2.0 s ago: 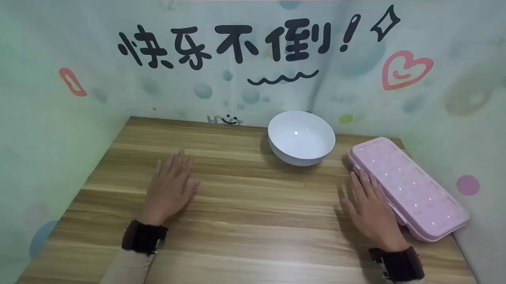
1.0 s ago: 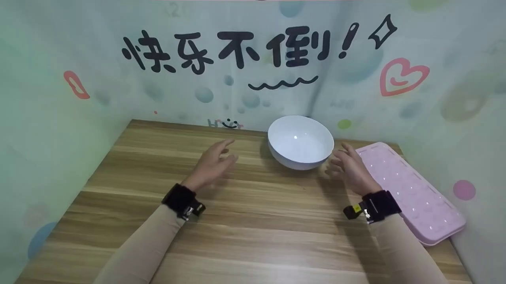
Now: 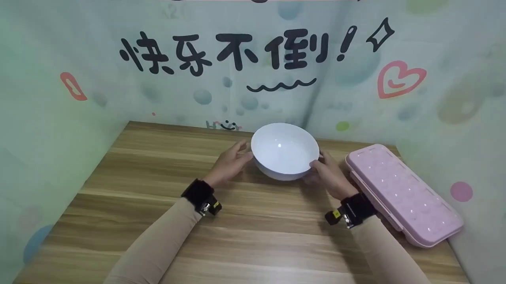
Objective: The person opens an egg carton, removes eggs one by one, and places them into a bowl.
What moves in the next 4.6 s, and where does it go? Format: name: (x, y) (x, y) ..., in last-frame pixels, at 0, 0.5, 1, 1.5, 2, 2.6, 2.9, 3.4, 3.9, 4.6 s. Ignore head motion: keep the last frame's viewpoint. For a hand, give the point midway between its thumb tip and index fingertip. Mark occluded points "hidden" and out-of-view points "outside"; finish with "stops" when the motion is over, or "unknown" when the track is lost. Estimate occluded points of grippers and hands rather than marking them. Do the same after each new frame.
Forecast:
white bowl: (285, 151) (256, 155) (226, 156) (206, 156) stops
pink plastic egg carton: (404, 195) (404, 195) (404, 195) (404, 195) (404, 195) (404, 195) (402, 196) (400, 194) (389, 189) (358, 181)
left hand: (248, 141) (224, 141) (192, 143) (172, 142) (188, 132) (268, 154) (289, 164) (288, 166) (286, 161) (281, 159)
right hand: (313, 150) (284, 153) (253, 154) (233, 153) (293, 152) (444, 199) (456, 219) (445, 216) (435, 206) (405, 190)

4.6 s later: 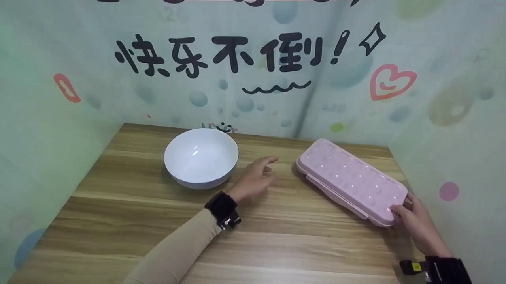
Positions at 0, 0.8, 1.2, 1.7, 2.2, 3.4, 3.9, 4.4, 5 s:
pink plastic egg carton: (352, 182) (317, 177) (312, 176) (307, 171) (304, 168) (303, 171) stops
left hand: (277, 161) (269, 156) (264, 161) (261, 163) (260, 164) (270, 168) (283, 173) (286, 170) (287, 169)
right hand: (398, 191) (362, 176) (357, 172) (352, 162) (348, 155) (334, 157) (310, 180) (313, 175) (314, 175)

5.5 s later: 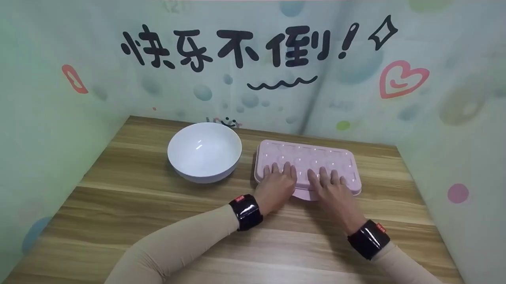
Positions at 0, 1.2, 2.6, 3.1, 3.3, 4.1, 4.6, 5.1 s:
pink plastic egg carton: (307, 169) (313, 166) (311, 158) (309, 155) (309, 153) (308, 150) stops
left hand: (290, 166) (261, 159) (264, 165) (263, 169) stops
right hand: (316, 174) (328, 162) (358, 126) (354, 110) (355, 110) (355, 110) (347, 119) (345, 123)

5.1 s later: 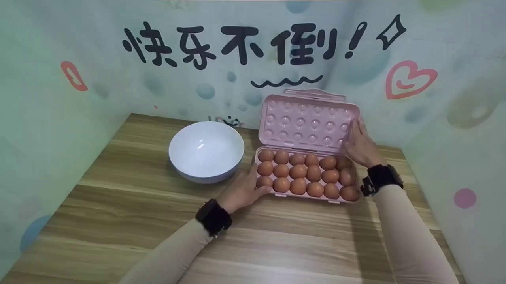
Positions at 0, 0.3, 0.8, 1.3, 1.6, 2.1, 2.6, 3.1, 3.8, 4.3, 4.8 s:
brown egg: (265, 183) (265, 183) (265, 183) (265, 183) (265, 183) (265, 183) (265, 183) (265, 183) (265, 179) (267, 177) (271, 162)
left hand: (263, 170) (262, 170) (261, 170) (262, 169) (262, 168) (264, 167) (264, 161) (254, 150) (251, 153) (254, 152) (265, 153)
right hand: (349, 123) (347, 125) (345, 124) (347, 123) (350, 122) (342, 140) (312, 160) (276, 170) (264, 177) (265, 168) (272, 153)

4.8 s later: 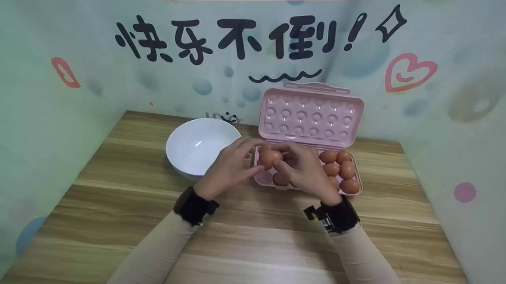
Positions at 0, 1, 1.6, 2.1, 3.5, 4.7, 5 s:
brown egg: (270, 159) (258, 152) (218, 141) (202, 153) (198, 160) (213, 159) (213, 159)
left hand: (264, 150) (257, 147) (217, 138) (202, 149) (201, 152) (261, 165) (262, 165)
right hand: (271, 149) (274, 150) (286, 153) (286, 155) (278, 155) (282, 175) (281, 173)

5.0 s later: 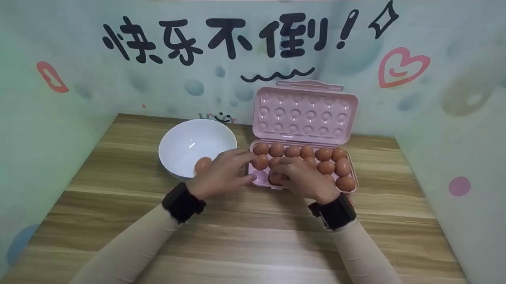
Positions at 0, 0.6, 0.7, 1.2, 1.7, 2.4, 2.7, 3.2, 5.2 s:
brown egg: (276, 177) (274, 156) (273, 156) (269, 159) (235, 149) (200, 151) (189, 153) (184, 164) (202, 148)
left hand: (256, 166) (266, 153) (268, 153) (270, 153) (237, 144) (201, 148) (192, 148) (185, 156) (265, 162)
right hand: (274, 173) (276, 149) (275, 149) (272, 152) (280, 157) (288, 169) (289, 168) (288, 172) (298, 173)

